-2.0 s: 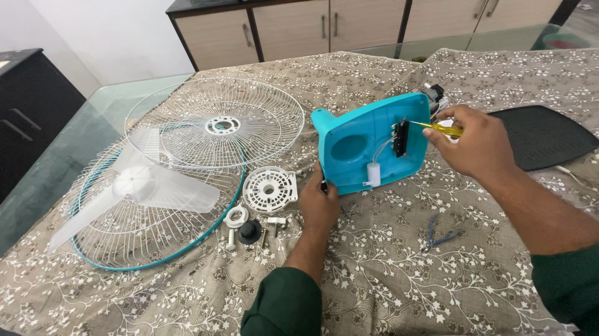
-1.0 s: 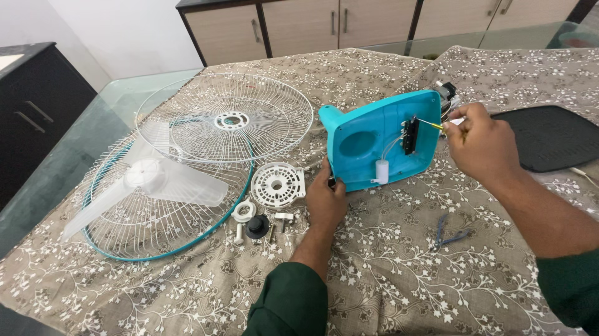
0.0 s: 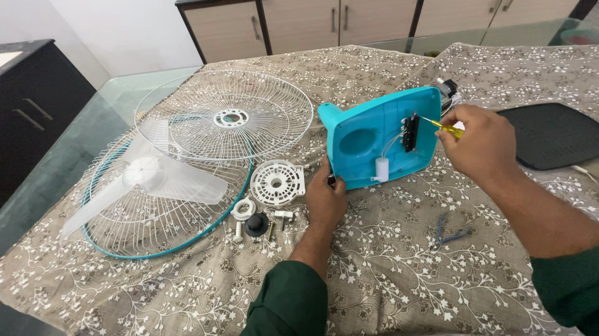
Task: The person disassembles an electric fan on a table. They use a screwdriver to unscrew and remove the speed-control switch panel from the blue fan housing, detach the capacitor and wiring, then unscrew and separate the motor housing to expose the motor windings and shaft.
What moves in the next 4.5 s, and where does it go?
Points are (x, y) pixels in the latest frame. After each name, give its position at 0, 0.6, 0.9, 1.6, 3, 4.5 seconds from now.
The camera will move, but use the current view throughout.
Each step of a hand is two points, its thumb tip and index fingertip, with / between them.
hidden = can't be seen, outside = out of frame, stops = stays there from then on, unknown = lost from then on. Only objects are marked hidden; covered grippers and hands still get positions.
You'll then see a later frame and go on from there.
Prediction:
yellow-handled screwdriver: (449, 130) (442, 130) (447, 131) (432, 112) (428, 115) (426, 171)
right hand: (436, 133)/(446, 124) (435, 128)/(448, 126) (434, 133)/(446, 115) (414, 120)/(425, 119) (411, 120)/(428, 115) (422, 183)/(420, 178)

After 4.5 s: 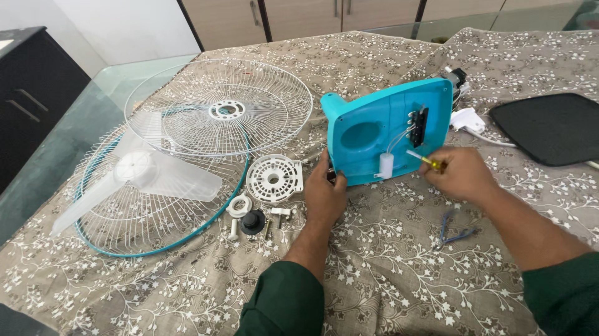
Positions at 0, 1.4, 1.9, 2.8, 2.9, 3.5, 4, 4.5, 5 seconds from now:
yellow-handled screwdriver: (431, 163) (398, 201) (469, 177) (497, 186) stops
black switch panel with white buttons: (417, 126) (387, 194) (388, 223) (388, 223) (388, 223) (388, 223) (378, 219) (281, 227) (311, 251)
white cylindrical capacitor: (386, 165) (371, 181) (385, 190) (385, 190) (385, 190) (386, 189) (388, 194) (332, 215) (325, 219)
left hand: (341, 173)/(325, 147) (348, 170)/(315, 146) (356, 173)/(333, 166) (346, 169)/(333, 162) (347, 170)/(334, 162) (396, 190)/(383, 177) (372, 225)/(369, 199) (274, 217)/(269, 197) (330, 253)/(306, 221)
right hand: (427, 176)/(424, 171) (384, 216)/(383, 186) (454, 177)/(466, 175) (421, 174)/(422, 165) (425, 183)/(424, 175) (421, 184)/(426, 179) (425, 182)/(425, 174) (424, 181)/(427, 175) (430, 179)/(435, 172)

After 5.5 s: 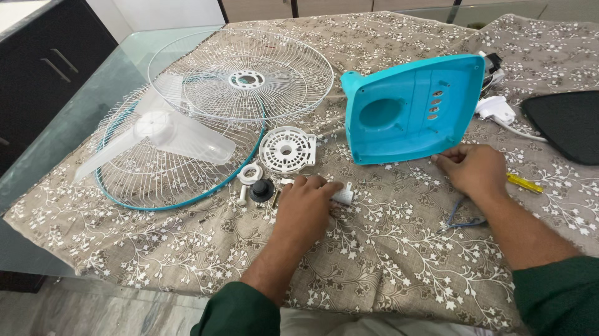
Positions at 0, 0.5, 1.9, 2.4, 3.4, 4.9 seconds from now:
black switch panel with white buttons: (315, 196) (311, 186) (373, 175) (377, 174) (371, 174) (369, 173)
white cylindrical capacitor: (343, 195) (332, 184) hidden hidden hidden hidden
left hand: (327, 217)/(339, 186) (325, 193)/(322, 174) (366, 174)/(368, 155) (376, 183)/(362, 147) (376, 179)/(371, 150) (373, 182)/(365, 151)
right hand: (433, 160)/(444, 160) (437, 159)/(445, 156) (405, 182)/(389, 173) (393, 186)/(390, 178) stops

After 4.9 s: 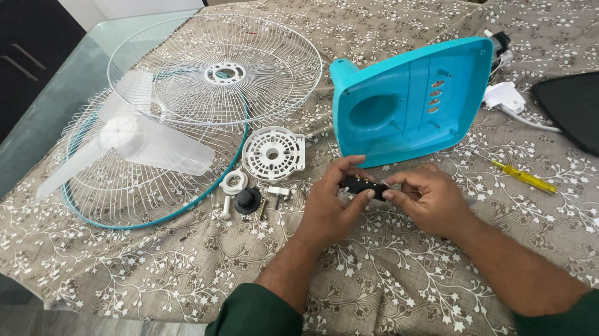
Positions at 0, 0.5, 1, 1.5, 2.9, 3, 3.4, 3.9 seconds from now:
black switch panel with white buttons: (366, 188) (369, 189) (366, 185) (317, 169) (318, 155) (316, 148) (332, 144) (331, 154)
white cylindrical capacitor: hidden hidden hidden (399, 179) (401, 183) (401, 183) (409, 175) (420, 173)
blue fan base housing: (412, 103) (412, 103) (412, 103) (412, 103) (400, 89) (405, 94) stops
left hand: (370, 195)/(360, 160) (375, 197)/(369, 165) (368, 194)/(365, 165) (314, 154)/(302, 148) (324, 167)/(309, 150) (332, 171)/(306, 142) (339, 189)/(335, 151) (319, 206)/(314, 188)
right hand: (388, 197)/(389, 185) (394, 192)/(395, 188) (393, 200)/(391, 199) (409, 175)/(413, 161) (427, 130)/(476, 103) (410, 156)/(444, 124) (399, 187)/(403, 160) (409, 184)/(418, 155)

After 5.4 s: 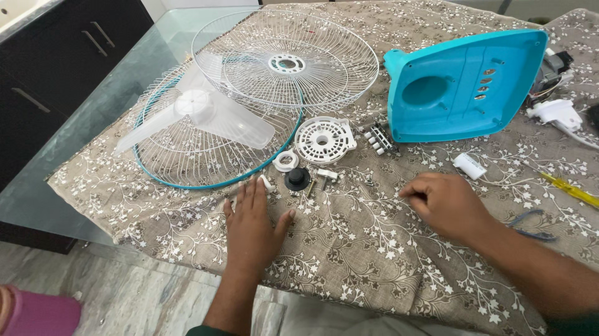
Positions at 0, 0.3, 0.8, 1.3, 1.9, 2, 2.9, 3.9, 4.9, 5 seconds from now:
bolt with white wing head: (328, 175) (328, 175) (328, 175) (314, 172) (297, 168) (275, 168) hidden hidden (261, 194) (261, 194)
left hand: (291, 211)/(257, 178) (334, 216)/(318, 185) (340, 242)/(315, 195) (325, 194)/(331, 169) (302, 170)/(300, 159) (283, 170)/(279, 162) (303, 186)/(304, 166) (297, 199)/(291, 197) (324, 203)/(334, 178) (328, 203)/(334, 183)
right hand: (410, 199)/(403, 196) (370, 191)/(366, 184) (364, 198)/(363, 178) (364, 197)/(364, 181) (365, 199)/(365, 184) (365, 199)/(365, 184) (364, 200)/(364, 184) (363, 201)/(364, 184) (385, 199)/(357, 182) (384, 201)/(357, 188)

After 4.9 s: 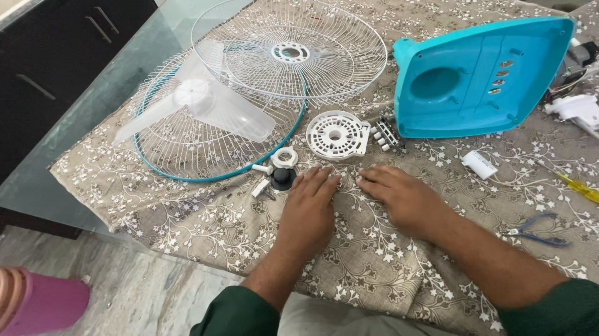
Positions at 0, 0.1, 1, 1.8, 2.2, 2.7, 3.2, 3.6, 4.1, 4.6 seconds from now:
small metal screws: hidden hidden hidden hidden hidden hidden (419, 182) (379, 199) (370, 191) (377, 195)
left hand: (326, 200)/(337, 174) (330, 200)/(337, 179) (379, 204)/(380, 184) (385, 194)/(383, 188) (400, 189)/(403, 181) (387, 178)/(388, 174) (383, 165)/(402, 166) (357, 171)/(392, 168) (319, 170)/(366, 163) (324, 168)/(380, 165)
right hand: (389, 197)/(361, 179) (389, 199)/(361, 185) (419, 192)/(415, 186) (428, 191)/(418, 181) (425, 194)/(414, 181) (426, 211)/(410, 203) (427, 178)/(420, 174) (429, 182)/(422, 173) (425, 212)/(409, 202) (412, 190)/(409, 184)

